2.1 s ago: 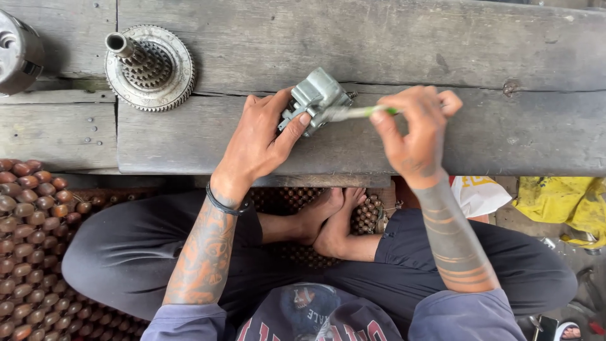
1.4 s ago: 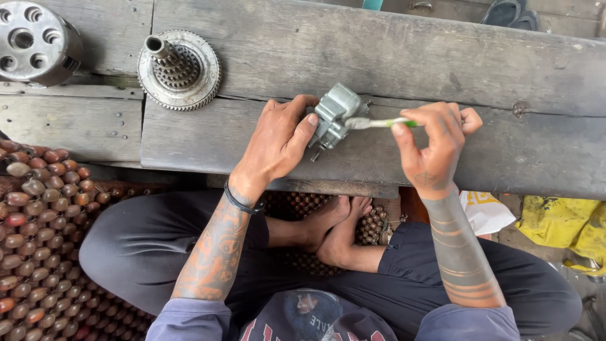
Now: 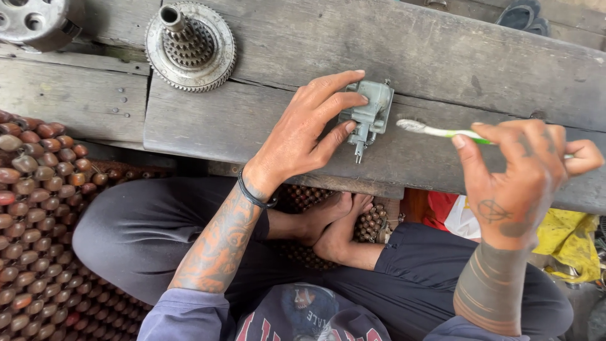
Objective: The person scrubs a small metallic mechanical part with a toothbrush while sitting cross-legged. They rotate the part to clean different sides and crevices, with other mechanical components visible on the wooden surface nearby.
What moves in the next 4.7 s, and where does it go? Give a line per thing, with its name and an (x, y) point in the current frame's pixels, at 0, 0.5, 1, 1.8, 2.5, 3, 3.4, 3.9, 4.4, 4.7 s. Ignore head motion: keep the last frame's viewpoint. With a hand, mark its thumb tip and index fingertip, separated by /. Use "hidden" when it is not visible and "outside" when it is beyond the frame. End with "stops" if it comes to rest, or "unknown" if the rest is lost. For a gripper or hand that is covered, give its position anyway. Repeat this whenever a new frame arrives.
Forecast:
green and white toothbrush: (476, 137) (442, 130) (442, 122) (444, 112) (424, 132) (426, 134) (430, 136) (441, 149) (461, 143) (458, 136)
left hand: (352, 127)/(364, 105) (353, 126)/(364, 105) (352, 122)/(363, 104) (348, 115)/(364, 94) (349, 121)/(362, 96) (349, 121)/(362, 94) (352, 125)/(363, 97) (360, 131)/(368, 101) (366, 153)/(368, 101) (357, 157)/(364, 97)
right hand: (454, 128)/(472, 132) (424, 130)/(439, 129) (422, 125)/(435, 115) (422, 114)/(433, 105) (408, 129)/(414, 122) (405, 132)/(414, 125) (404, 134)/(419, 129) (419, 145)/(434, 142) (444, 139)/(455, 135) (442, 132)/(450, 128)

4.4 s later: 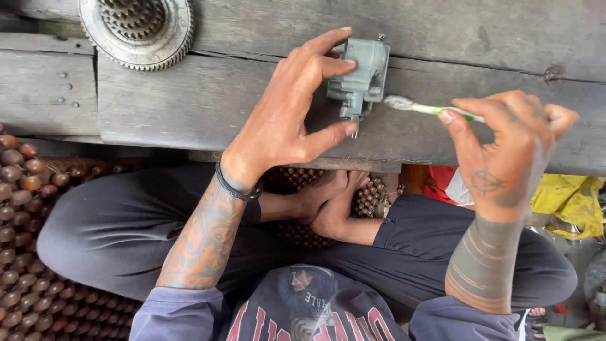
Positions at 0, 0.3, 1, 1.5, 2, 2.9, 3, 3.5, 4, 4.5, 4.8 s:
small gray metal carburetor: (359, 75) (356, 74) (357, 82) (357, 82) (355, 82) (354, 83) (355, 82) (356, 83) (357, 83) (354, 84) (352, 85)
green and white toothbrush: (457, 113) (454, 105) (432, 109) (417, 119) (416, 122) (419, 123) (412, 122) (423, 121) (413, 140) (418, 146) (424, 143)
left hand: (354, 131)/(354, 71) (345, 135)/(349, 66) (321, 139)/(343, 69) (323, 138)/(343, 70) stops
right hand: (439, 109)/(452, 104) (437, 101)/(446, 96) (409, 112)/(422, 104) (392, 118)/(403, 113) (395, 119)/(406, 117) (404, 119)/(414, 115) (391, 118)/(405, 115) (407, 120)/(424, 115) (404, 141)/(424, 137) (411, 149)/(427, 149) (417, 142)/(434, 143)

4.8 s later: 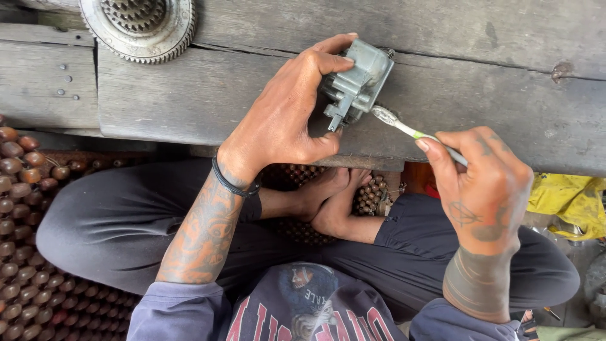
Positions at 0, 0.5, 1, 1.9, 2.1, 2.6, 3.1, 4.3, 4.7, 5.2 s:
small gray metal carburetor: (357, 80) (353, 80) (350, 80) (350, 76) (348, 79) stops
green and white toothbrush: (431, 141) (419, 122) (408, 128) (432, 110) (440, 118) (441, 101) (442, 103) (463, 94) (453, 105) (461, 84)
left hand: (329, 136)/(345, 66) (311, 124)/(336, 65) (314, 125)/(337, 62) (312, 120)/(337, 55) (311, 120)/(333, 58) (312, 118)/(336, 58) stops
right hand: (424, 140)/(440, 141) (407, 125)/(421, 119) (399, 129)/(411, 120) (419, 112)/(433, 104) (424, 121)/(438, 113) (423, 100)/(433, 99) (424, 98)/(436, 100) (449, 86)/(455, 90) (438, 99)/(446, 96) (443, 76)/(448, 77)

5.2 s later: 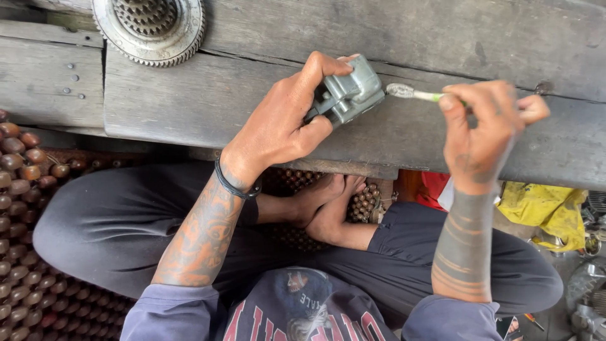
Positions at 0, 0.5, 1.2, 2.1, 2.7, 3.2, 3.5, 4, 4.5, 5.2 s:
green and white toothbrush: (453, 99) (436, 97) (428, 106) (415, 115) (442, 102) (431, 106) (425, 106) (440, 97) (430, 83) (440, 71)
left hand: (316, 126)/(341, 74) (316, 125)/(342, 74) (312, 130)/(339, 76) (324, 107)/(342, 80) stops
right hand: (436, 91)/(440, 92) (419, 87)/(425, 95) (408, 99)/(412, 103) (397, 108)/(405, 107) (428, 94)/(436, 93) (414, 98)/(423, 100) (409, 100)/(419, 99) (422, 87)/(432, 91) (402, 78)/(418, 74) (420, 60)/(429, 59)

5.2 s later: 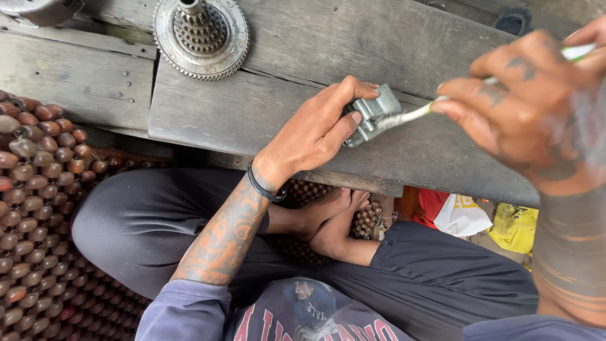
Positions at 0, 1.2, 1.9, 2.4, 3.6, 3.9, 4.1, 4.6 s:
small gray metal carburetor: (372, 114) (380, 114) (381, 118) (382, 121) (392, 119) stops
green and white toothbrush: (458, 97) (461, 137) (410, 165) (426, 154) (469, 129) (479, 125) (481, 127) (472, 129)
left hand: (352, 120)/(371, 95) (364, 124)/(376, 102) (356, 123)/(376, 106) (356, 125)/(375, 119) (356, 133)/(383, 128) (354, 130)/(384, 127) stops
right hand: (440, 86)/(448, 85) (449, 135)/(456, 131) (410, 165)/(407, 162) (416, 149)/(418, 147) (453, 121)/(461, 117) (472, 124)/(475, 115) (472, 123)/(478, 118) (463, 123)/(468, 119)

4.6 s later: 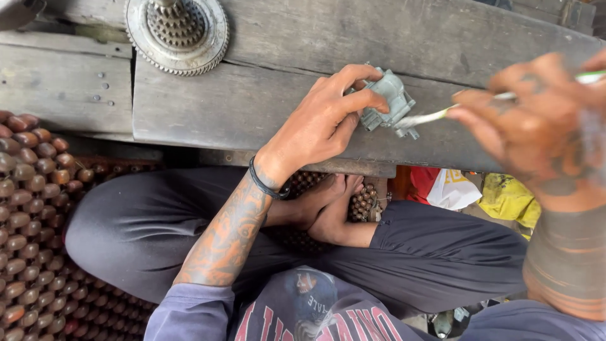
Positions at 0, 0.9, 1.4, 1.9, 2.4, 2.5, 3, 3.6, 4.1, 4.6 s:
small gray metal carburetor: (387, 101) (381, 104) (382, 104) (380, 106) (384, 101) (387, 97) (369, 109) (352, 113) (350, 116) (343, 105)
green and white toothbrush: (466, 108) (447, 128) (451, 128) (454, 123) (474, 118) (536, 91) (506, 104) (412, 111) (420, 105) (408, 85)
left hand: (348, 117)/(383, 112) (343, 120)/(380, 114) (343, 120)/(381, 115) (342, 122)/(381, 118) (347, 126)/(387, 118) (356, 129)/(389, 110) (349, 136)/(363, 96) (318, 127)/(364, 86) (306, 129)/(366, 71) (326, 162)/(343, 62)
right hand: (457, 103)/(461, 98) (429, 123)/(440, 119) (437, 121)/(445, 116) (442, 110)/(453, 116) (458, 110)/(469, 103) (534, 90)/(546, 81) (504, 100)/(511, 95) (396, 120)/(405, 110) (409, 116)/(409, 110) (392, 84)/(396, 91)

